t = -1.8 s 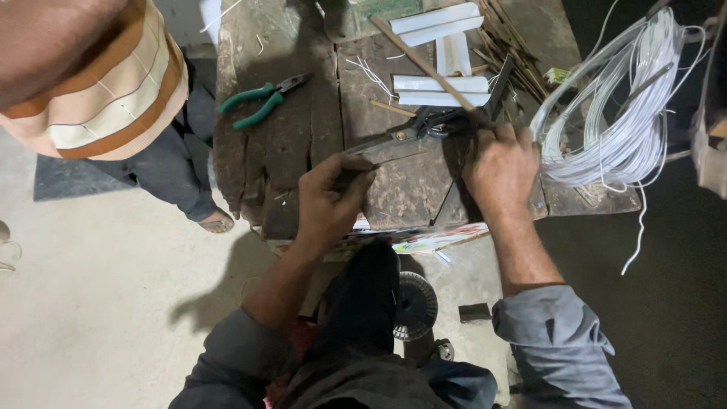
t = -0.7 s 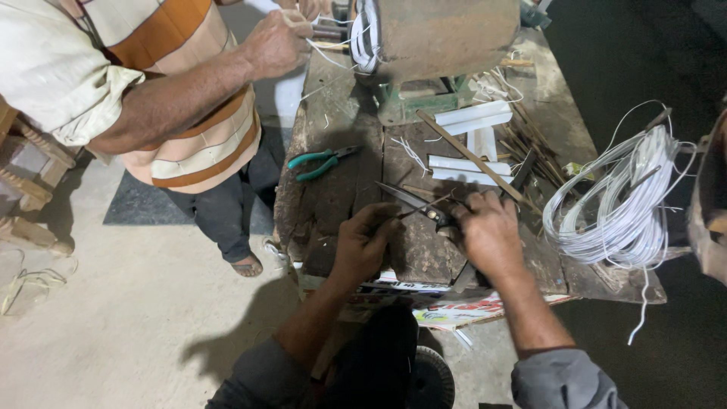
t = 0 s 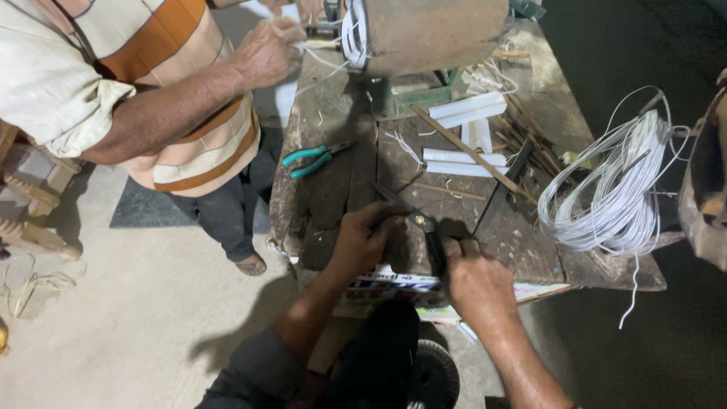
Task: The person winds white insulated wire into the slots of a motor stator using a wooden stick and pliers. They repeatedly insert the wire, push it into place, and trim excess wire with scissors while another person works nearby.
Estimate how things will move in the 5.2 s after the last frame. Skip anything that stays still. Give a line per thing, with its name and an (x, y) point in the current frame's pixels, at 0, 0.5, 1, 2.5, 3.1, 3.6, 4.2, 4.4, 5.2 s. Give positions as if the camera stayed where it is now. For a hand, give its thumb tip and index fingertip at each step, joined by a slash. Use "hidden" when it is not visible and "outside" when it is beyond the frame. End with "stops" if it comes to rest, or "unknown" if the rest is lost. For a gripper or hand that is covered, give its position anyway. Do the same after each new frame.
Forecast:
black-handled scissors: (425, 225) (446, 307) (448, 314) (458, 258) (458, 260) (456, 245) (456, 245) (456, 245) (464, 235)
thin wooden stick: (400, 216) (445, 227) (459, 248) (445, 229) (449, 228) (449, 222) (468, 224) (470, 224) hidden
left hand: (397, 220)/(403, 210) (418, 237)/(421, 228) (444, 251)/(444, 248) (444, 242)/(455, 218) (440, 222)/(447, 216) (439, 232)/(451, 205) (409, 208)/(411, 184) (431, 219)/(431, 190) (496, 149)/(499, 148)
right hand: (460, 268)/(451, 240) (443, 373)/(455, 353) (434, 359)/(430, 350) (472, 288)/(480, 258) (463, 269)/(461, 253) (459, 245)/(456, 240) (475, 240)/(475, 239) (476, 242)/(476, 241) (460, 269)/(471, 245)

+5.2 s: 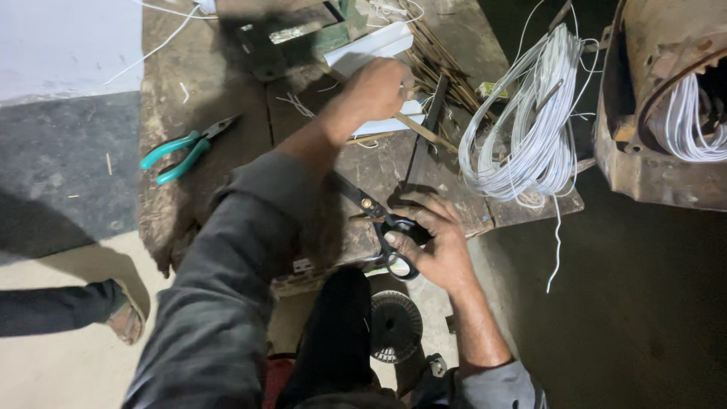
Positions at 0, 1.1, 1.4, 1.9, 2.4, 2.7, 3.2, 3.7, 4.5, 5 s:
black-handled scissors: (377, 214) (435, 213) (465, 249) stops
thin wooden stick: hidden hidden hidden (595, 182) (640, 199) outside outside outside outside outside
rusty motor stator: (679, 80) (679, 80) (679, 80) (679, 80) (679, 80) (679, 80) outside outside outside outside
left hand: (405, 92)/(408, 89) (417, 80)/(410, 72) (459, 22)/outside (604, 144)/(656, 12) (654, 177)/(710, 64) (671, 76)/outside (726, 66)/outside (721, 70)/outside (711, 70)/outside (704, 76)/outside
right hand: (387, 240)/(393, 212) (392, 235)/(403, 205) (408, 241)/(416, 217) (599, 270)/(625, 243) (628, 248)/(651, 245) outside outside outside outside outside

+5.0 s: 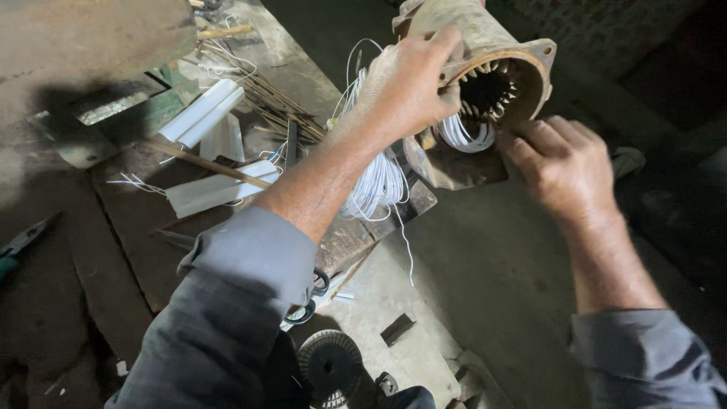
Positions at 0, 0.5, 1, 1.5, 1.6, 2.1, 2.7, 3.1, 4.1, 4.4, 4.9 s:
thin wooden stick: (503, 132) (509, 129) (515, 128) hidden hidden hidden hidden hidden (493, 134) (514, 156) (518, 249)
rusty motor stator: (482, 70) (482, 59) (484, 72) (481, 61) (481, 61) (480, 71) (480, 71) (479, 74) (479, 75) (480, 84) (472, 96)
left hand: (452, 96)/(452, 41) (454, 94)/(453, 39) (453, 93)/(453, 38) (450, 89)/(448, 47) (451, 89)/(448, 46) (451, 90)/(447, 50) (450, 90)/(446, 52) (451, 93)/(448, 54) (447, 95)/(442, 45) (437, 88)/(438, 26) (482, 248)/(488, 228)
right hand: (515, 150)/(507, 139) (491, 105)/(497, 88) (531, 139)/(533, 134) (473, 123)/(478, 116) (476, 120)/(481, 116) (507, 135)/(533, 140) (503, 127)/(527, 148) (521, 152)/(525, 139) (498, 145)/(510, 153) (542, 189)/(551, 196) (553, 266)/(553, 265)

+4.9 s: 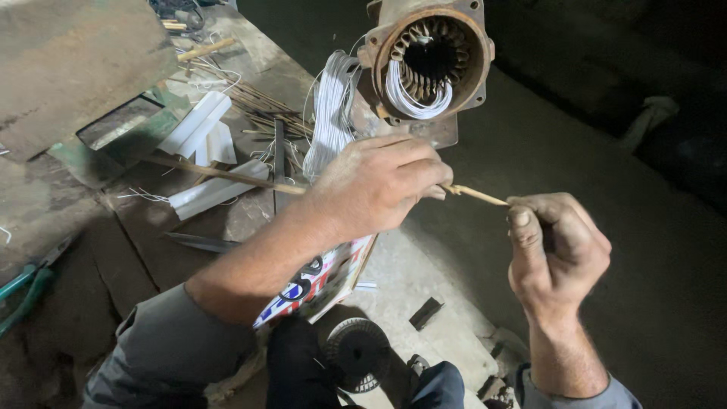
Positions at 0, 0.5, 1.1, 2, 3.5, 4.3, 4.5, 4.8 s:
thin wooden stick: (477, 195) (461, 225) (543, 219) (459, 239) (467, 97) (465, 83) (491, 94) (503, 149)
left hand: (441, 199)/(444, 179) (450, 225)/(449, 207) (376, 244)/(388, 248) (439, 250)/(444, 189) (325, 176)/(315, 161) (328, 187)/(318, 170) (324, 178)/(313, 165) (318, 164)/(308, 157)
right hand: (513, 207)/(515, 206) (462, 244)/(455, 238) (526, 229)/(520, 230) (451, 249)/(455, 234) (471, 101)/(466, 86) (479, 90)/(481, 73) (483, 107)/(493, 87) (503, 162)/(501, 134)

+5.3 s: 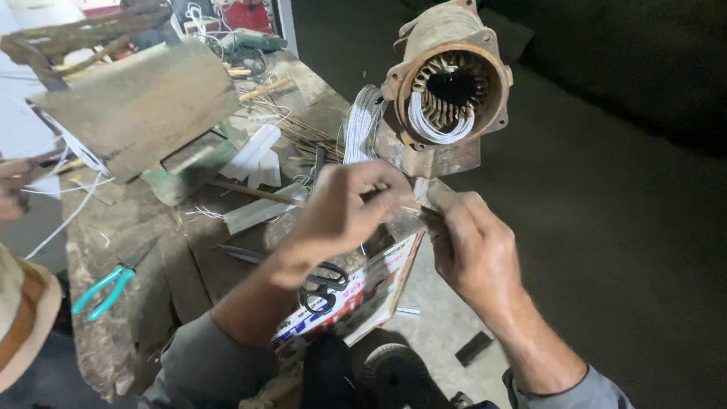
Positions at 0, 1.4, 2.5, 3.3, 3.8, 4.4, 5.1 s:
thin wooden stick: (416, 209) (433, 108) (436, 124) (426, 118) hidden hidden hidden
left hand: (406, 195)/(407, 183) (418, 110)/(401, 63) (425, 126)/(399, 80) (411, 133)/(396, 78) (405, 127)/(395, 87) (391, 117)/(388, 82) (402, 112)/(390, 84)
right hand: (431, 220)/(432, 200) (444, 127)/(453, 121) (449, 131)/(447, 122) (431, 126)/(434, 120) (420, 128)/(433, 121) (400, 137)/(414, 127) (413, 104)/(426, 112)

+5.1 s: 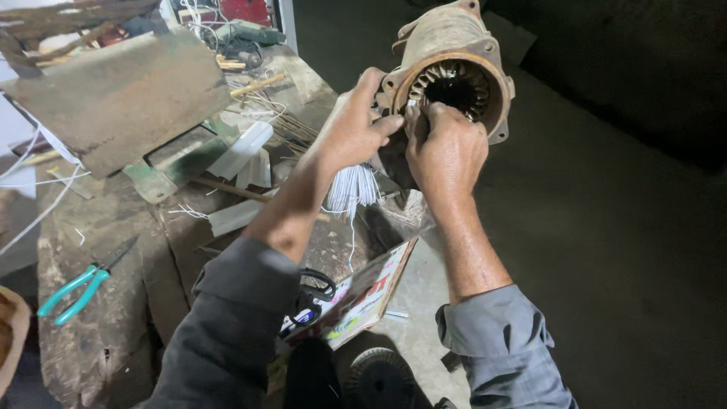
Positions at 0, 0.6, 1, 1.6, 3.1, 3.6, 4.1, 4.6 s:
left hand: (400, 116)/(388, 86) (407, 117)/(392, 83) (409, 119)/(393, 81) (408, 114)/(387, 87) (408, 98)/(387, 87) (405, 107)/(379, 86) (410, 102)/(386, 84) (406, 99)/(376, 92)
right hand: (412, 109)/(425, 118) (414, 113)/(431, 105) (418, 109)/(433, 100) (398, 163)/(423, 135) (413, 167)/(426, 148) (412, 171)/(425, 149) (415, 168)/(428, 150) (418, 167)/(428, 151)

